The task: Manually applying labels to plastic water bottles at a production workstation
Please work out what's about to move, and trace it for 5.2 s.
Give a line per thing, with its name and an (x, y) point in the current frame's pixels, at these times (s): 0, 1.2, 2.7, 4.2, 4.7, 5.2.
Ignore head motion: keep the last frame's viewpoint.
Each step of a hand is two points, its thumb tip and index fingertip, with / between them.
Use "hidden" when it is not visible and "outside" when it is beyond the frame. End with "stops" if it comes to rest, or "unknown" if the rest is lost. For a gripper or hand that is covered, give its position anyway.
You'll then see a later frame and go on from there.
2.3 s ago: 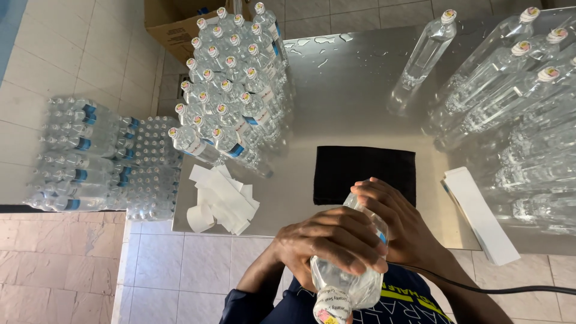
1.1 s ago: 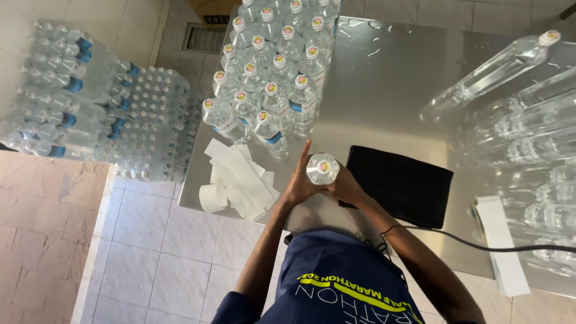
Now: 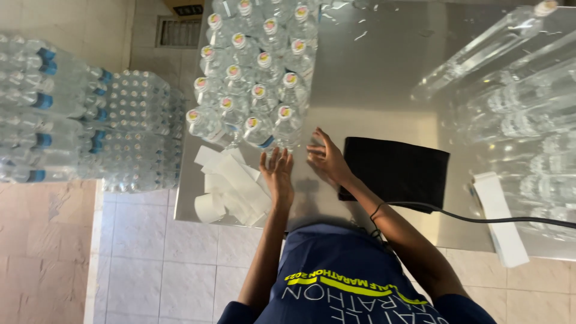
white and blue label strip: hidden hidden hidden (465, 207) (444, 195) (474, 193)
left hand: (283, 158)/(264, 154) (379, 202)/(375, 179) (360, 190)/(358, 169) (470, 184)/(477, 150) (432, 160)/(427, 137) (463, 199)/(477, 178)
right hand: (309, 157)/(319, 127) (523, 107)/(573, 111) (403, 181)/(421, 186) (473, 179)/(462, 160) (446, 175)/(443, 166) (458, 189)/(459, 185)

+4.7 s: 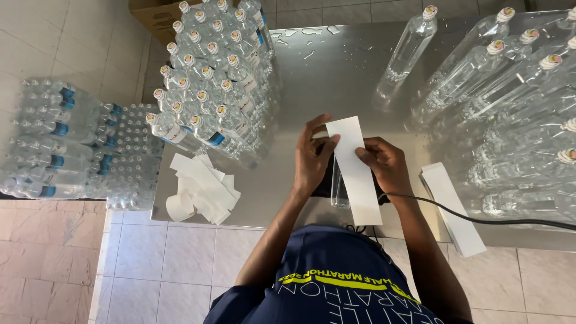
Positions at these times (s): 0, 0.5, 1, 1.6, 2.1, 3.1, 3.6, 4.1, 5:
white and blue label strip: (355, 169) (356, 156) (344, 171) (333, 164) (335, 158) (363, 153) (347, 146) (351, 139) (351, 149)
small white backing paper piece: hidden hidden hidden (270, 156) (217, 185) hidden hidden hidden hidden
white backing paper strip: hidden hidden hidden hidden hidden hidden (314, 146) (328, 144) (312, 151)
left hand: (336, 137)/(329, 117) (343, 160)/(348, 139) (323, 156)/(332, 152) (261, 155)/(265, 156) (223, 183)/(217, 179) (351, 168)/(348, 160) (297, 155)/(303, 156) (307, 154)/(310, 153) (312, 154)/(323, 152)
right hand: (356, 152)/(354, 145) (350, 156)/(351, 153) (351, 172)/(343, 163) (343, 162)/(343, 157) (356, 156)/(365, 139) (362, 167)/(357, 168) (366, 156)/(361, 158) (347, 147)/(344, 141) (367, 149)/(363, 141)

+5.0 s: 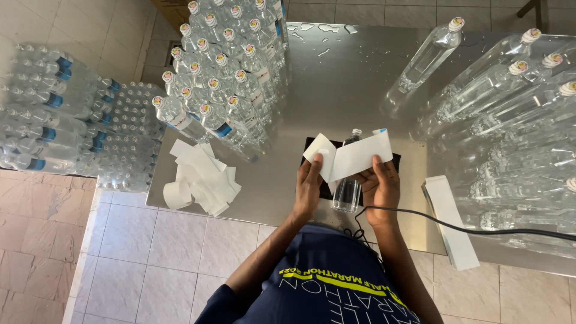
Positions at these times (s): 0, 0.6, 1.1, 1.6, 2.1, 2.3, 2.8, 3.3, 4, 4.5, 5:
white and blue label strip: (360, 155) (362, 164) (369, 160) (356, 162) (381, 154) (383, 155) (403, 139) (325, 144) (344, 178) (352, 162) (358, 165)
white backing paper strip: (320, 153) (318, 146) (340, 144) (327, 149) (252, 163) (197, 171) (218, 169) stops
left hand: (320, 157)/(330, 155) (320, 154)/(329, 160) (354, 179)/(349, 169) (317, 159)/(327, 166) (242, 166)/(250, 169) (196, 184)/(201, 184) (213, 187)/(206, 184) (335, 179)/(327, 151) (327, 165)/(345, 179) (307, 159)/(326, 154) (337, 158)/(337, 158)
right hand: (376, 158)/(373, 148) (351, 180)/(343, 169) (352, 165)/(356, 160) (351, 167)/(356, 160) (375, 162)/(394, 144) (378, 164)/(396, 142) (386, 160)/(402, 137) (337, 166)/(333, 152) (347, 163)/(345, 163) (365, 157)/(367, 157) (372, 161)/(372, 168)

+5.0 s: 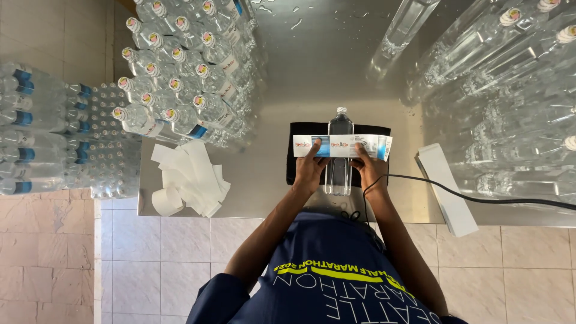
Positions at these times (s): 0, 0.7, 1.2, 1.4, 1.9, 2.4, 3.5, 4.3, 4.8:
clear plastic water bottle: (339, 155) (339, 155) (339, 155) (339, 155) (337, 156) (334, 148) (309, 175) (353, 162) (309, 217)
white and blue label strip: (342, 147) (343, 129) (342, 129) (342, 130) (340, 133) (332, 139) (310, 186) (346, 163) (334, 213)
left hand: (319, 141)/(319, 142) (324, 124)/(316, 133) (324, 123)/(316, 132) (324, 123)/(316, 132) (327, 130)/(317, 139) (315, 117)/(318, 122) (293, 134)/(307, 126) (320, 164)/(283, 109) (315, 261)/(303, 191)
right hand: (355, 141)/(356, 148) (356, 127)/(360, 129) (356, 133)/(364, 132) (355, 134)/(365, 131) (351, 132)/(358, 133) (354, 126)/(362, 119) (281, 206)/(317, 161) (316, 198)/(327, 160) (315, 209)/(324, 165)

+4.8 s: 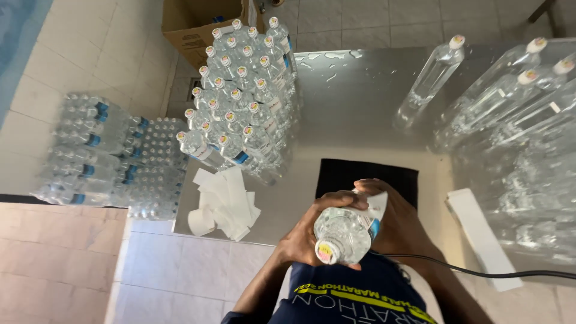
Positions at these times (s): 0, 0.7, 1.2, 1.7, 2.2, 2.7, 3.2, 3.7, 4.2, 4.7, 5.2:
clear plastic water bottle: (345, 232) (344, 258) (324, 183) (331, 120) (307, 66) (302, 67) (296, 66) stops
clear plastic water bottle: (430, 79) (430, 79) (430, 79) (430, 79) (430, 79) (430, 79) (424, 76) (389, 127) (395, 181) (372, 195) (364, 194)
white and blue label strip: (371, 225) (328, 233) (313, 176) (325, 120) (304, 66) (300, 65) (294, 59) stops
left hand: (351, 272)/(344, 202) (329, 278)/(355, 211) (329, 205)/(311, 139) (336, 178)/(314, 147) (348, 212)/(344, 177) (345, 214)/(343, 179) (345, 214)/(341, 181) (349, 207)/(343, 179) (350, 206)/(345, 178) (348, 208)/(344, 181) (344, 207)/(340, 185)
right hand: (348, 232)/(359, 189) (341, 260)/(334, 213) (323, 217)/(320, 182) (328, 140)/(334, 123) (308, 90)/(311, 68) (302, 92)/(317, 60) (408, 82)/(459, 63) (376, 130)/(406, 117) (382, 184)/(398, 186) (359, 198)/(373, 194) (431, 208)/(443, 202)

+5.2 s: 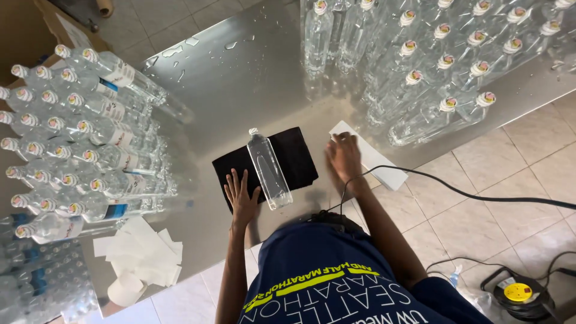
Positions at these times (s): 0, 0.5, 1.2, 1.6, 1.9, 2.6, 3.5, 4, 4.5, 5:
white and blue label strip: hidden (360, 150) (310, 172) (287, 174) (261, 177) (228, 193) (234, 194) (247, 168) (236, 162) (253, 171)
left hand: (260, 187)/(246, 170) (253, 186)/(249, 176) (279, 148)/(269, 137) (265, 162)/(253, 147) (247, 179)/(232, 164) (202, 207)/(192, 192) (157, 223)/(161, 218) (155, 226)/(152, 216) (244, 192)/(228, 175) (241, 194)/(235, 181)
right hand: (324, 149)/(331, 138) (349, 146)/(349, 142) (310, 151)/(293, 150) (290, 163)/(286, 157) (262, 172)/(260, 166) (211, 199)/(208, 199) (212, 202)/(218, 195) (245, 162)/(252, 150) (244, 175)/(244, 177) (254, 180)/(251, 180)

